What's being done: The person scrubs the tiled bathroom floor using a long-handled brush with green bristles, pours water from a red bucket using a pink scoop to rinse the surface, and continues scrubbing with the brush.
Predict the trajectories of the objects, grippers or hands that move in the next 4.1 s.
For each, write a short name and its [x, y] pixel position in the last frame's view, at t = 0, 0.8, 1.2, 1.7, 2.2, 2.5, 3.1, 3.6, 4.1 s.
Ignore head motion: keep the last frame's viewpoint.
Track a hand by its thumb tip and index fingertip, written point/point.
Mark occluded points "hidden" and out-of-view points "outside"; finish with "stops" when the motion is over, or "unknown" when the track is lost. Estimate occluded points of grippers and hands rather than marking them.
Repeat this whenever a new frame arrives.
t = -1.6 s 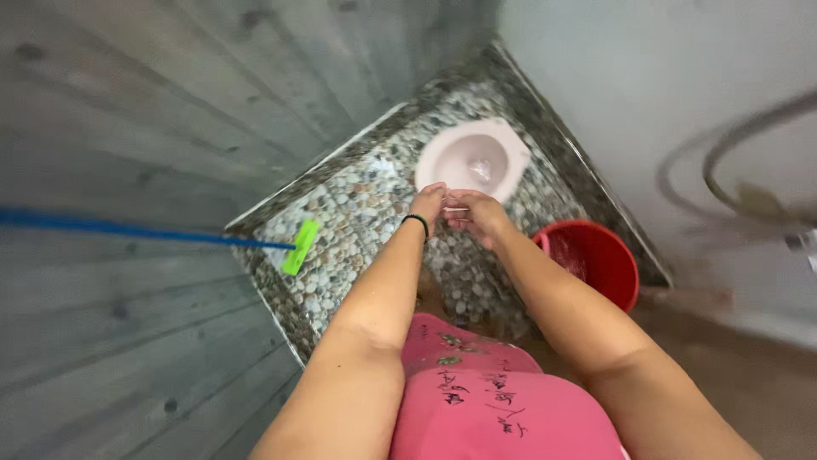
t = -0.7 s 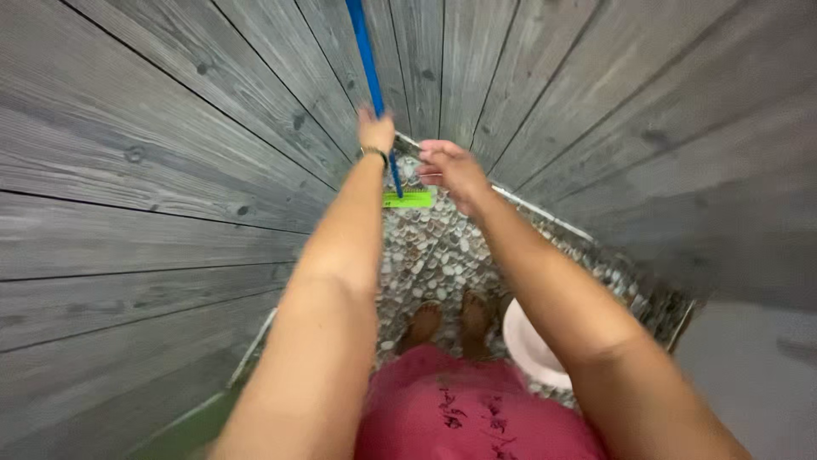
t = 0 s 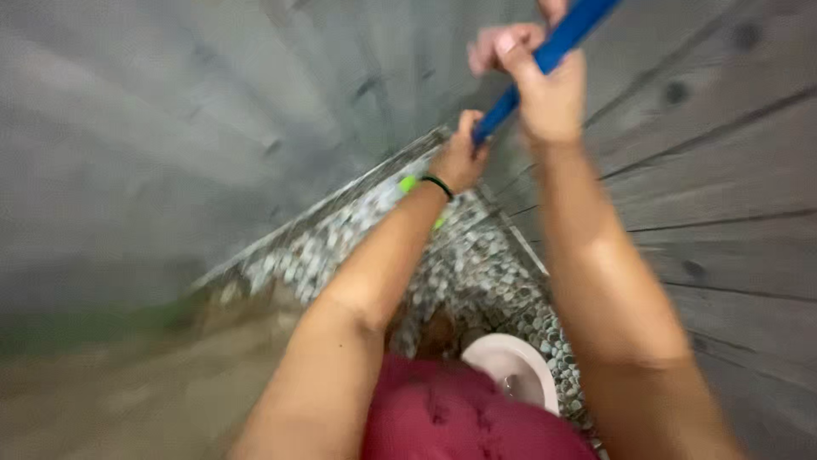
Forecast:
long blue-handled brush with green head: [485, 128] [442, 265] [324, 334] [509, 417] outside outside outside outside outside
left hand: [482, 142]/[475, 119] [503, 207]/[508, 182] [392, 257]/[401, 227] [520, 292]/[546, 274] [577, 397]/[588, 376] [477, 280]/[488, 279] [479, 303]/[479, 297] [462, 297]/[459, 285] [460, 292]/[462, 282]
right hand: [495, 58]/[529, 9] [504, 203]/[494, 202] [394, 264]/[389, 261] outside outside outside outside outside outside

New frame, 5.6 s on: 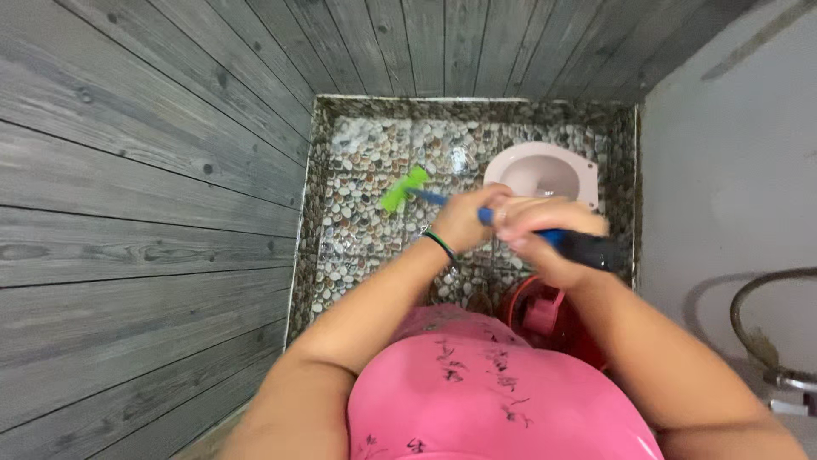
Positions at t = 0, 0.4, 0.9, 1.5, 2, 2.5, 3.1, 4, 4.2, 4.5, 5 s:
long blue-handled brush with green head: [472, 211] [455, 182] [474, 175] [420, 194] [388, 201] [373, 207] [375, 202] [542, 176] [559, 179] [430, 169] [358, 192]
left hand: [497, 225]/[500, 195] [484, 194]/[486, 163] [501, 173]/[505, 155] [449, 203]/[446, 180] [413, 196]/[417, 191] [402, 202]/[405, 195] [403, 199]/[405, 192] [560, 190]/[572, 177] [574, 195]/[584, 184] [452, 167]/[455, 161] [389, 183]/[390, 174]
right hand: [505, 234]/[504, 232] [505, 210]/[499, 207] [511, 197]/[510, 192] [428, 246]/[420, 239] [377, 255]/[370, 255] [362, 259]/[354, 256] [381, 263]/[368, 260] [528, 233]/[529, 234] [572, 230]/[577, 236] [445, 211]/[440, 214] [354, 258]/[339, 251]

